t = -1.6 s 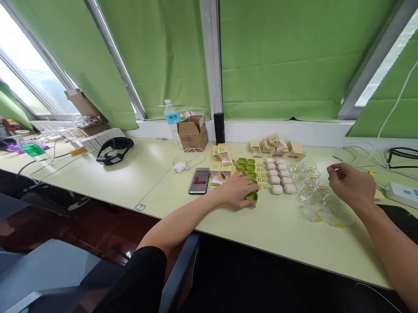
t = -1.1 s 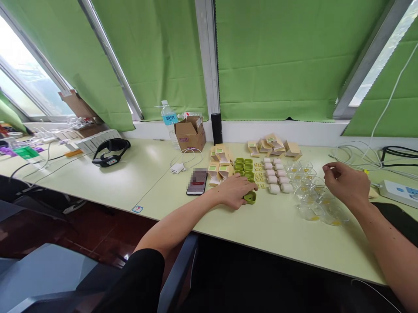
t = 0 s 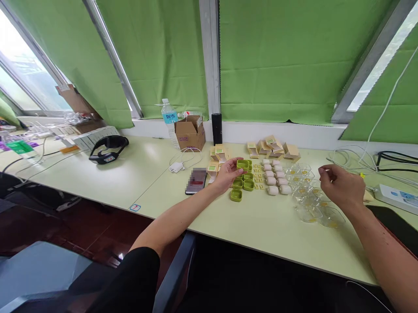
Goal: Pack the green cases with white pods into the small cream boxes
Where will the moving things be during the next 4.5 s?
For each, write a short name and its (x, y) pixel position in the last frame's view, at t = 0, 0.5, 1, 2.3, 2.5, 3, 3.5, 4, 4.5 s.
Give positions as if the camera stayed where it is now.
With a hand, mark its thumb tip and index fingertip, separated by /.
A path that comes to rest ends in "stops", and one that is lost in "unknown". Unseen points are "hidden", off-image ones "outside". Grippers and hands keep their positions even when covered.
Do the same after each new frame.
green case: (243, 164) (242, 166) (242, 168) (244, 169) (246, 169) (247, 170) (246, 170) (250, 175) (252, 177)
small yellow clip: hidden hidden hidden hidden (266, 175) (269, 174) (268, 174) (260, 176) (257, 181)
left hand: (246, 171)/(243, 161) (245, 167)/(247, 160) (240, 160)/(239, 167) (240, 159)/(243, 169) (242, 161)/(245, 167) (245, 167)/(248, 165) (245, 167)/(247, 165) (248, 172)/(251, 168) (250, 175)/(253, 170)
right hand: (321, 173)/(320, 172) (316, 174)/(314, 172) (314, 175)/(313, 174) (268, 181)/(265, 183) (265, 173)/(269, 177) (273, 175)/(275, 176) (270, 179)/(271, 168) (264, 176)/(260, 176) (260, 182)/(256, 181)

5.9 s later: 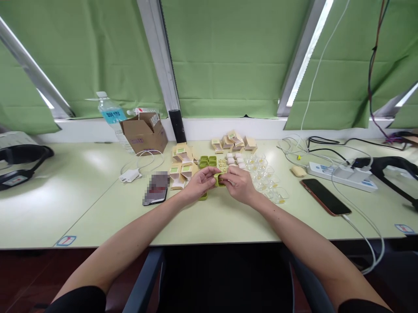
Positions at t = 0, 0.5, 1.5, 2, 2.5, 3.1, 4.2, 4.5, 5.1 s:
green case: (219, 180) (221, 177) (219, 177) (220, 174) (219, 175) (219, 176) (218, 173) (209, 165) (211, 165)
left hand: (217, 180)/(219, 173) (217, 178)/(219, 171) (220, 176)/(217, 176) (217, 173)/(215, 175) (216, 179)/(223, 168) (217, 180)/(222, 169) (214, 177)/(220, 167) (208, 168)/(211, 160) (208, 167)/(209, 159)
right hand: (223, 177)/(219, 181) (224, 177)/(219, 179) (222, 182)/(217, 169) (222, 181)/(224, 167) (223, 181)/(218, 178) (223, 181)/(216, 178) (224, 181)/(220, 173) (243, 164)/(240, 164) (248, 172)/(245, 170)

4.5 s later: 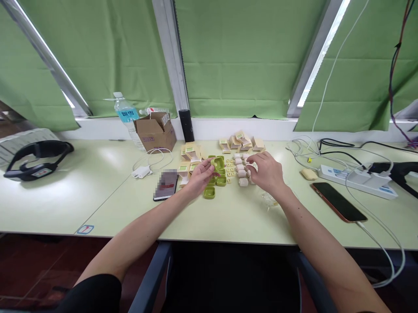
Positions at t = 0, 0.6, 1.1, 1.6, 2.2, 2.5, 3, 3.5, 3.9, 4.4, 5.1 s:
green case: (217, 164) (218, 164) (218, 164) (220, 165) (223, 171) (225, 172) (229, 168) (224, 161) (226, 173) stops
white pod: (243, 182) (243, 182) (242, 182) (236, 165) (231, 172) (232, 173) (236, 169) (230, 162) (230, 175) stops
left hand: (215, 167)/(218, 159) (215, 167)/(217, 159) (216, 167)/(218, 160) (218, 168)/(219, 161) (224, 174)/(223, 165) (226, 175)/(225, 166) (232, 179)/(232, 160) (231, 166)/(230, 157) (234, 175)/(235, 175) (233, 174)/(233, 177) (233, 174)/(237, 173)
right hand: (250, 165)/(248, 164) (255, 173)/(251, 171) (246, 185)/(242, 179) (233, 169)/(233, 165) (230, 172)/(227, 170) (229, 174)/(226, 173) (233, 169)/(229, 170) (233, 169)/(233, 163) (232, 179)/(226, 169) stops

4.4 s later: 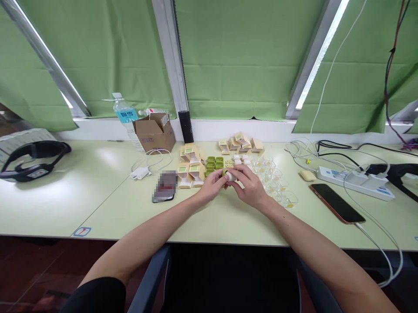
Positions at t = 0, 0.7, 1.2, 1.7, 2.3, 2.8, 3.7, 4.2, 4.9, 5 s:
green case: (226, 175) (226, 174) (226, 173) (225, 175) (225, 175) (227, 174) (219, 161) (218, 160) (227, 167) (228, 169)
white pod: (230, 177) (230, 177) (229, 176) (229, 177) (229, 177) (231, 175) (223, 163) (222, 162) (230, 171) (231, 174)
clear plastic cover: hidden hidden hidden hidden hidden hidden (269, 194) (240, 169) (235, 178) (235, 179)
left hand: (233, 175)/(232, 178) (233, 176)/(237, 174) (232, 175)/(235, 175) (234, 180)/(234, 174) (232, 181)/(233, 176) (228, 177)/(232, 174) (222, 169)/(222, 156) (221, 167)/(220, 154) (225, 174)/(228, 161) (226, 175)/(229, 163)
right hand: (231, 180)/(225, 171) (231, 181)/(225, 172) (231, 180)/(225, 171) (229, 182)/(225, 169) (229, 182)/(225, 171) (231, 180)/(227, 167) (278, 204)/(276, 207) (245, 176)/(244, 178) (235, 186)/(233, 166) (235, 185)/(232, 166)

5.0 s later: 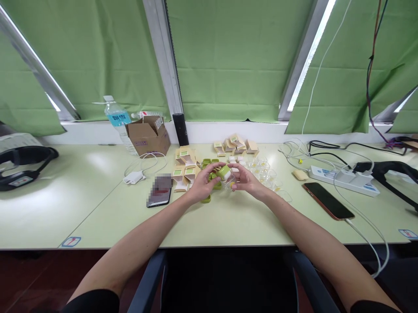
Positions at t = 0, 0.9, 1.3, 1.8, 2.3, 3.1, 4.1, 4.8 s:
green case: (223, 171) (229, 181) (228, 182) (228, 183) (227, 176) (231, 186) (230, 195) (230, 195)
clear plastic cover: (231, 181) (227, 189) (228, 190) (229, 190) (227, 181) (231, 192) (230, 201) (230, 201)
small cream box: (218, 149) (218, 149) (218, 149) (218, 149) (218, 149) (218, 149) (217, 148) (219, 127)
left hand: (221, 177)/(224, 165) (226, 185)/(232, 175) (226, 186)/(234, 176) (226, 187)/(234, 177) (226, 181)/(222, 171) (226, 189)/(224, 185) (220, 163)/(223, 161) (214, 165)/(226, 148)
right hand: (231, 187)/(227, 168) (231, 191)/(226, 170) (233, 193)/(225, 170) (232, 193)/(225, 171) (226, 184)/(231, 173) (230, 194)/(233, 183) (237, 176)/(236, 177) (240, 162)/(245, 147)

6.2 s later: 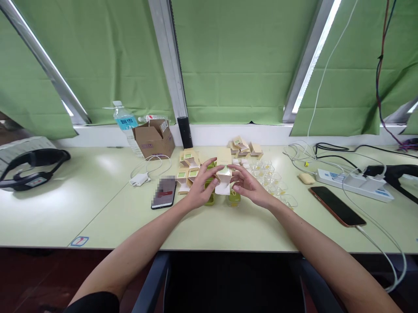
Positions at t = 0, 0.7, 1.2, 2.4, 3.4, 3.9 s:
left hand: (217, 179)/(224, 167) (218, 180)/(223, 171) (219, 188)/(228, 171) (218, 183)/(219, 170) (218, 177)/(219, 168) (221, 180)/(217, 171)

